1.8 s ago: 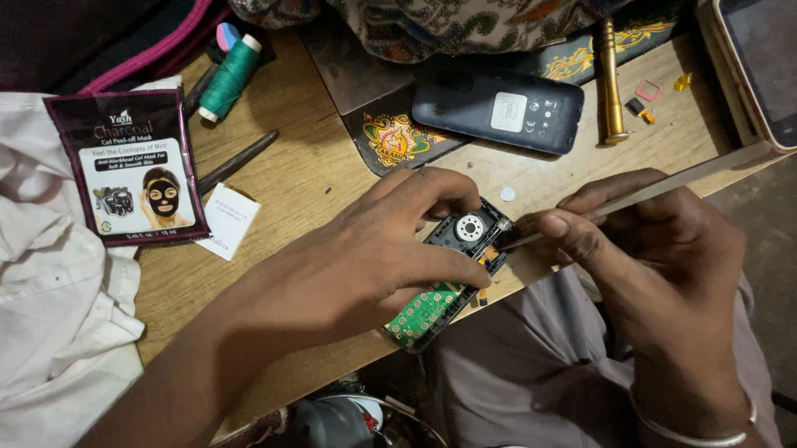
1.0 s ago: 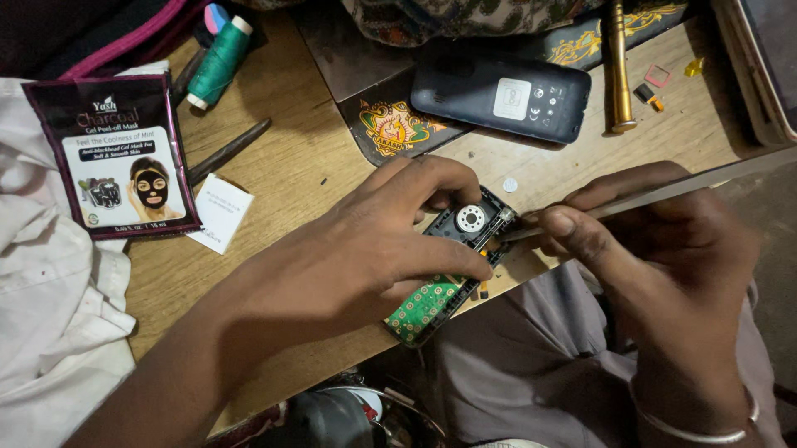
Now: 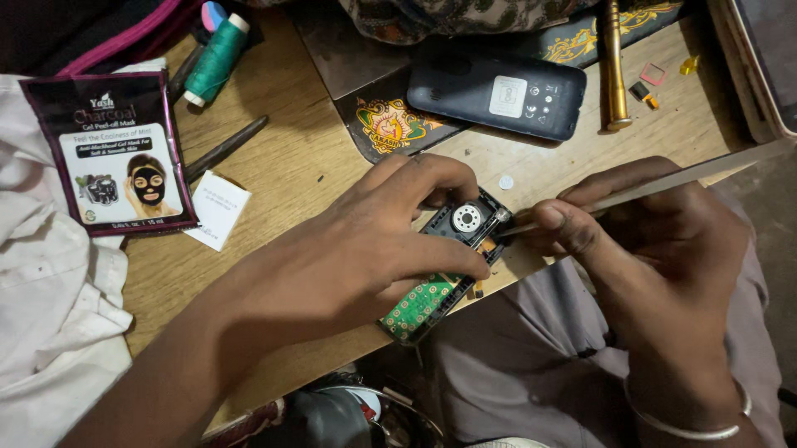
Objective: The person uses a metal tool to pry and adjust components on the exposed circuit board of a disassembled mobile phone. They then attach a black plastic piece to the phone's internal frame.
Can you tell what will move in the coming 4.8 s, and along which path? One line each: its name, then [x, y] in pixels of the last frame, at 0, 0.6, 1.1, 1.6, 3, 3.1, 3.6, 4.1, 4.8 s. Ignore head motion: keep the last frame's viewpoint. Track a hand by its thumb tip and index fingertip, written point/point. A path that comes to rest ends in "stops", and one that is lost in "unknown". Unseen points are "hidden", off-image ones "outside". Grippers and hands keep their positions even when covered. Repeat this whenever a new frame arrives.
disassembled black mobile phone: [446, 268] [453, 236] [461, 239] [457, 241] [471, 227] stops
long metal tweezers: [648, 189] [677, 225] [693, 223] [708, 236] [677, 279] [652, 293] [630, 310] [659, 304] [632, 302]
left hand: [403, 291]/[477, 274] [476, 310]/[474, 190] [479, 311]/[493, 178] [440, 286]/[482, 199] [496, 296]/[452, 154] [475, 279]/[453, 163] [478, 278]/[460, 199] [468, 280]/[484, 226] [464, 276]/[482, 242]
right hand: [551, 203]/[562, 189] [603, 221]/[630, 227] [614, 223]/[632, 220] [624, 220]/[639, 221] [604, 263]/[627, 243] [597, 279]/[636, 265] [585, 293]/[614, 271] [580, 273]/[596, 249] [574, 286]/[592, 274]

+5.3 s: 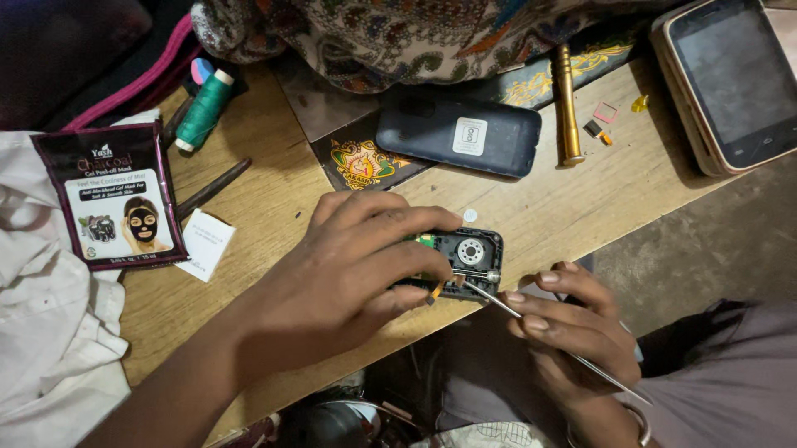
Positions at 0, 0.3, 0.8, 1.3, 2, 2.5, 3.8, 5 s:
long metal tweezers: [557, 342] [582, 341] [579, 347] [597, 325] [611, 306] [595, 309] [606, 335] [605, 363]
right hand: [508, 323]/[535, 325] [535, 321]/[557, 312] [515, 315]/[550, 310] [533, 294]/[556, 300] [545, 289]/[588, 283] [528, 288]/[564, 292] [534, 294]/[579, 296] [520, 308]/[553, 318]

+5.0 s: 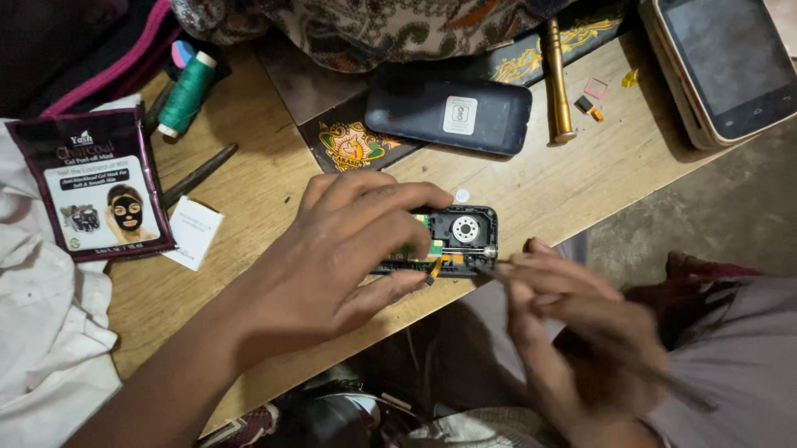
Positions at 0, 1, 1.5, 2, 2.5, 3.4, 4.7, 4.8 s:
disassembled black mobile phone: [430, 240] [424, 234] [423, 234] [422, 232] [424, 232] [427, 231] [374, 189] [378, 193]
long metal tweezers: [595, 336] [604, 314] [604, 319] [596, 324] [598, 330] [606, 322] [494, 225] [477, 212]
left hand: [422, 284]/[415, 257] [422, 290]/[455, 265] [424, 288]/[450, 268] [423, 289]/[449, 259] [413, 287]/[448, 263] [416, 284]/[448, 258] [411, 224]/[343, 105] [417, 229]/[351, 94]
right hand: [510, 285]/[543, 293] [525, 268]/[559, 270] [524, 270]/[563, 273] [507, 277]/[549, 279] [506, 279]/[548, 280] [525, 277]/[558, 274] [489, 244]/[507, 212] [479, 240]/[490, 207]

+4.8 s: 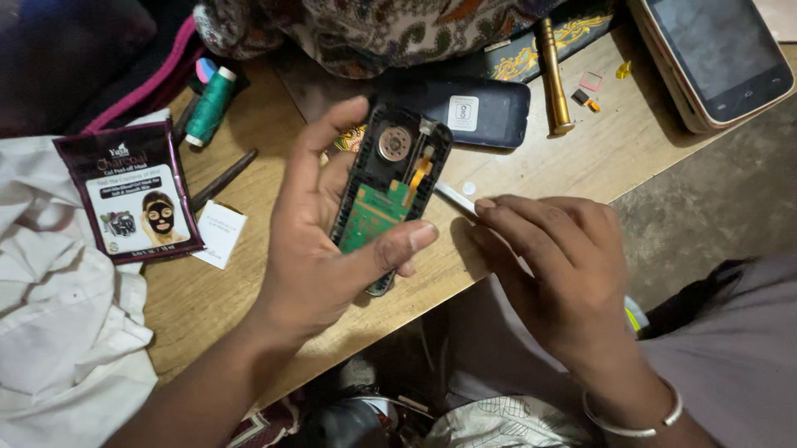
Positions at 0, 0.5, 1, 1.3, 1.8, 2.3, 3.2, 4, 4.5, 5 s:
disassembled black mobile phone: [386, 195] [367, 231] [397, 218] [405, 206] [402, 206] [392, 211] [514, 244] [638, 203] [625, 173] [603, 198]
long metal tweezers: [479, 213] [451, 208] [424, 203] stops
black plastic cover piece: hidden hidden hidden hidden [227, 111] hidden hidden hidden hidden [772, 149]
left hand: [422, 227]/[361, 108] [415, 239]/[396, 149] [429, 253]/[408, 157] [438, 251]/[403, 160] [440, 249]/[414, 172] [433, 243]/[409, 165] [516, 250]/[514, 211] [680, 204]/[612, 136] [612, 193]/[556, 88] [600, 203]/[598, 127]
right hand: [483, 240]/[490, 208] [343, 173]/[314, 118] [228, 143]/[209, 142] [217, 66]/[210, 60] [260, 106]/[251, 78] [241, 78]/[225, 46] [669, 332]/[669, 341] [704, 348]/[677, 366] [756, 415]/[688, 417] [738, 238]/[760, 216]

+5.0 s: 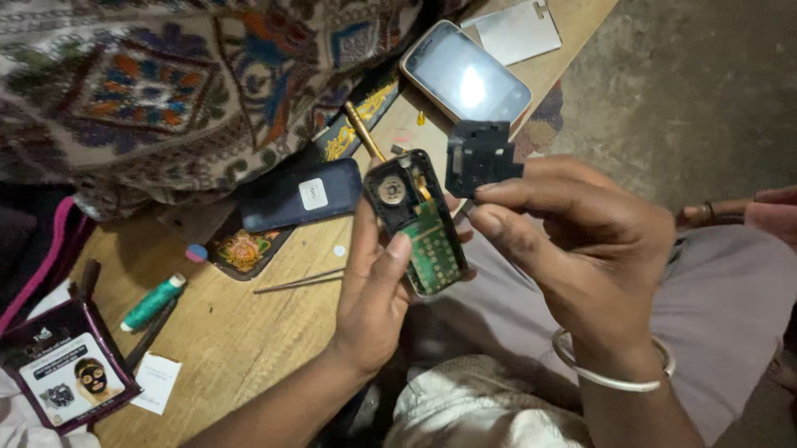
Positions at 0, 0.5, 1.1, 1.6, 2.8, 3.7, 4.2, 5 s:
disassembled black mobile phone: [415, 225] [424, 241] [439, 250] [442, 248] [462, 266] [461, 269] [462, 273] [408, 291]
black plastic cover piece: [482, 158] [471, 205] [489, 194] [513, 213] [468, 231] [462, 232] [465, 243] [403, 255]
left hand: [401, 237]/[396, 170] [420, 252]/[416, 197] [437, 262]/[437, 207] [441, 262]/[425, 192] [436, 257]/[456, 215] [438, 261]/[461, 221] [439, 274]/[447, 225] [372, 246]/[399, 240]
right hand: [499, 224]/[506, 202] [478, 252]/[493, 235] [494, 228]/[521, 179] [503, 230]/[526, 182] [508, 228]/[506, 209] [496, 231]/[510, 202] [500, 249]/[489, 224] [459, 290]/[456, 240]

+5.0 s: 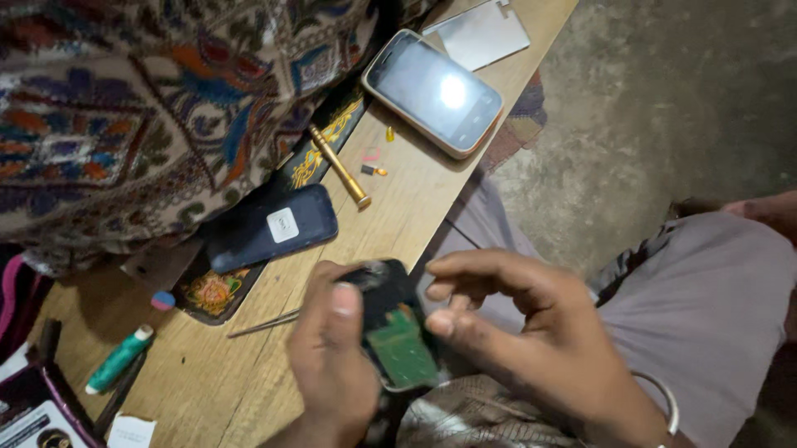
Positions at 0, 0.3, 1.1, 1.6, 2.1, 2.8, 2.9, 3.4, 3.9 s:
disassembled black mobile phone: [389, 326] [394, 267] [406, 259] [347, 311] [360, 304] [464, 223] [447, 234] [420, 231] [363, 262]
black plastic cover piece: [380, 287] [343, 253] [355, 237] hidden hidden hidden hidden hidden hidden
left hand: [344, 284]/[375, 271] [304, 272]/[310, 239] [370, 287]/[310, 231] [304, 288]/[332, 256] [321, 298]/[341, 250] [484, 365]/[454, 351] [485, 354]/[462, 319] [495, 391]/[465, 357] [507, 428]/[481, 412]
right hand: [439, 326]/[432, 270] [442, 323]/[435, 261] [448, 310]/[459, 284] [422, 389]/[425, 320] [446, 313]/[452, 273] [493, 242]/[493, 213] [477, 246]/[470, 218] [449, 255]/[427, 226] [403, 279]/[385, 207]

